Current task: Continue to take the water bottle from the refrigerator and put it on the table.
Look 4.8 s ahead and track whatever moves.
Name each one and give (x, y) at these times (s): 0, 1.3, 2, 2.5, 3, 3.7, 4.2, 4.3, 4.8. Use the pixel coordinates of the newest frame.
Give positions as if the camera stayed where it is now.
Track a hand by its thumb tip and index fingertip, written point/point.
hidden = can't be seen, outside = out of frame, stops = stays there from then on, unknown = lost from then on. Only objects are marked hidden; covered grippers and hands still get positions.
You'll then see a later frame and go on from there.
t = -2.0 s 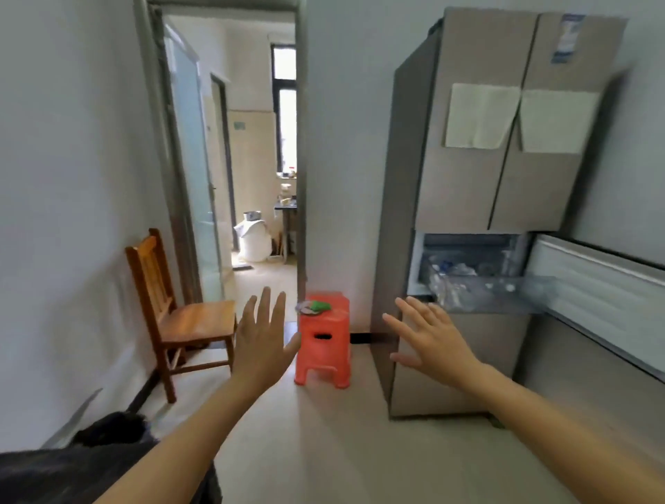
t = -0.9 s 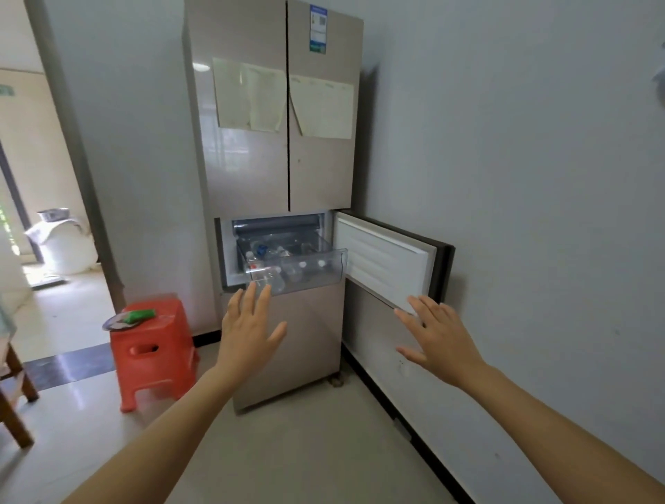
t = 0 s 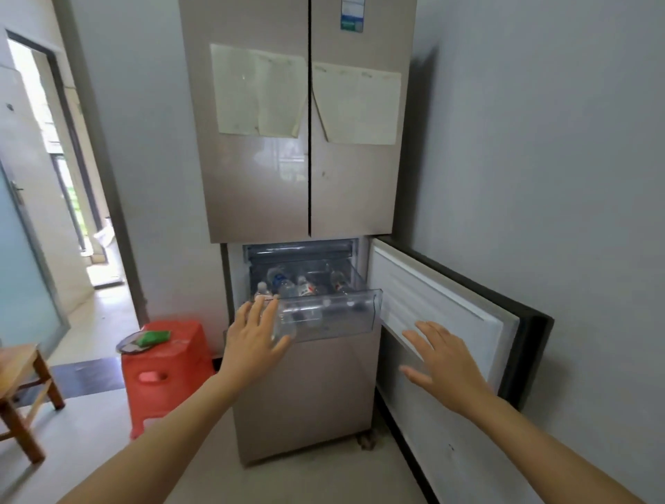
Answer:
clear water bottle with red label: (306, 293) (306, 293) (306, 293) (306, 293) (306, 293) (309, 295) (310, 272) (309, 267) (311, 274)
left hand: (290, 327)/(274, 291) (275, 277)/(272, 277) (272, 295)/(270, 293) (271, 295)/(265, 287) (272, 297)/(263, 284) (280, 291)/(270, 274) (281, 290)/(270, 260) (282, 290)/(269, 260) (279, 292)/(276, 279)
right hand: (401, 367)/(407, 343) (330, 276)/(329, 266) (299, 294)/(301, 293) (299, 296)/(307, 289) (300, 281)/(306, 278) (298, 291)/(302, 273) (304, 282)/(304, 254) (307, 280)/(307, 247) (309, 273)/(308, 263)

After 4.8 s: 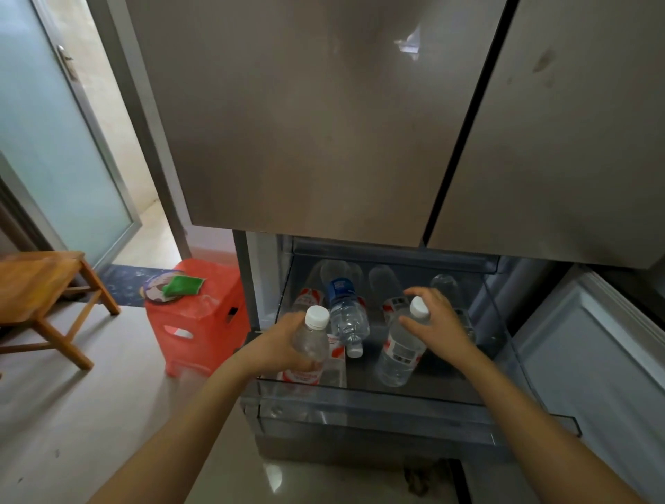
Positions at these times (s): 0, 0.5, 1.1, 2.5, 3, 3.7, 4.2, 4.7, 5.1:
clear water bottle with red label: (306, 362) (306, 356) (343, 306) hidden hidden hidden hidden hidden hidden
clear water bottle with red label: (403, 345) (397, 347) (507, 328) hidden hidden hidden hidden hidden hidden
left hand: (322, 362)/(324, 320) (318, 370)/(322, 320) (356, 307)/(357, 246) unknown
right hand: (398, 316)/(400, 289) (391, 324)/(398, 309) (500, 264)/(519, 244) unknown

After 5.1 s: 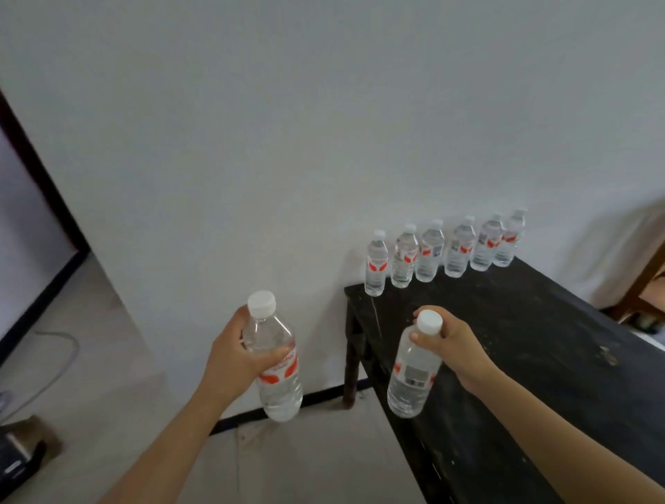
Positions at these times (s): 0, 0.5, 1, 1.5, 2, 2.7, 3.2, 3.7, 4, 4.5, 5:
clear water bottle with red label: (274, 358) (335, 280) (372, 282) (389, 279) (388, 277) (391, 285) (389, 285) (389, 285) (389, 285) (389, 285) hidden
clear water bottle with red label: (417, 366) (426, 306) (448, 302) (430, 268) (423, 271) (423, 272) (422, 273) (422, 273) (422, 273) (422, 273) hidden
left hand: (294, 353)/(271, 313) (347, 268)/(341, 251) (383, 277)/(376, 262) (403, 272)/(390, 260) (400, 272)/(391, 255) (404, 280)/(388, 262) (392, 301)/(371, 278) (394, 301)/(390, 284) (392, 295)/(399, 284) (421, 335)/(458, 307) outside
right hand: (409, 335)/(412, 313) (429, 279)/(435, 265) (446, 281)/(451, 268) (425, 255)/(427, 242) (421, 258)/(420, 246) (421, 259)/(417, 246) (439, 294)/(458, 279) (464, 317)/(489, 296) (443, 337)/(481, 325) (402, 502)/outside unknown

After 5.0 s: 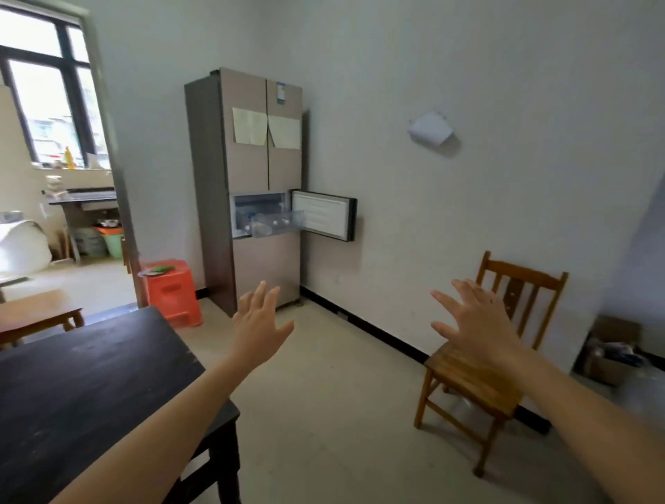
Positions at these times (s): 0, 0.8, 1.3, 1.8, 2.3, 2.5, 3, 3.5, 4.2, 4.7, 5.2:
left hand: (291, 317)/(276, 283) (340, 256)/(328, 235) (341, 228)/(332, 213) (332, 219)/(323, 207) (303, 210)/(294, 200) (301, 210)/(292, 201) (292, 196)/(284, 189) (272, 198)/(264, 193) (275, 207)/(271, 207) (277, 218)/(275, 220) (274, 229)/(274, 227)
right hand: (431, 317)/(432, 283) (440, 273)/(440, 251) (419, 238)/(418, 223) (388, 229)/(384, 217) (354, 221)/(350, 210) (346, 215)/(343, 207) (322, 198)/(320, 191) (300, 199)/(296, 194) (292, 205)/(290, 203) (285, 216)/(284, 218) (282, 221)/(281, 222)

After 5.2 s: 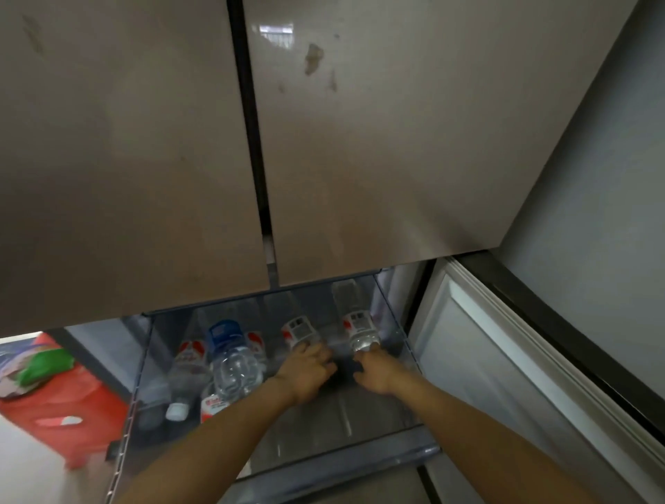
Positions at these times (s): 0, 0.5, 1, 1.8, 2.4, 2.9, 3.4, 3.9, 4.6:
clear water bottle with red label: (297, 330) (297, 333) (292, 330) (315, 361) (316, 365) (310, 376) (309, 386) (285, 373) (257, 453)
clear water bottle with red label: (357, 321) (357, 324) (355, 329) (381, 367) (379, 377) (385, 380) (396, 362) (396, 323) (476, 376)
left hand: (305, 416)/(313, 389) (297, 403)/(305, 387) (301, 385)/(314, 366) (323, 331)/(320, 309) (324, 332)/(320, 302) (310, 350)/(310, 327) (309, 342)/(315, 325) (294, 327)/(296, 299) (264, 402)/(272, 373)
right hand: (353, 373)/(354, 357) (357, 376)/(361, 373) (362, 388)/(362, 378) (375, 323)/(372, 320) (368, 345)/(372, 322) (380, 347)/(385, 331) (387, 323)/(401, 313) (396, 268)/(404, 256) (503, 307)/(521, 293)

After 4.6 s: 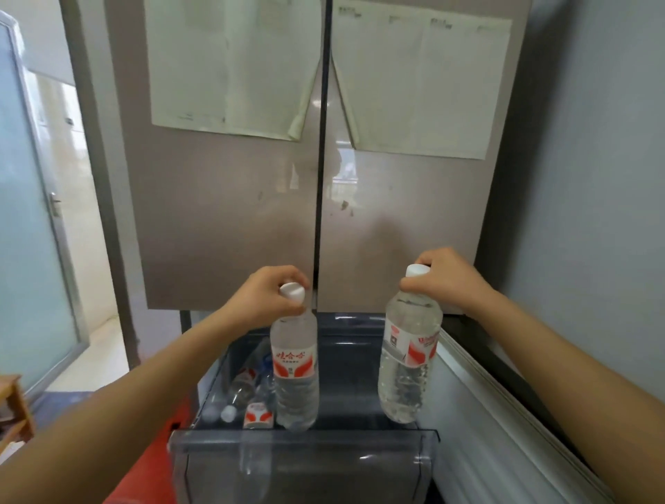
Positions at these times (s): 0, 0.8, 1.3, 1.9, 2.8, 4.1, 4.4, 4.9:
clear water bottle with red label: (295, 358) outside hidden hidden hidden hidden hidden hidden
clear water bottle with red label: (408, 346) outside hidden hidden hidden hidden hidden hidden
left hand: (308, 303)/(313, 286) outside unknown
right hand: (395, 284)/(405, 282) outside unknown

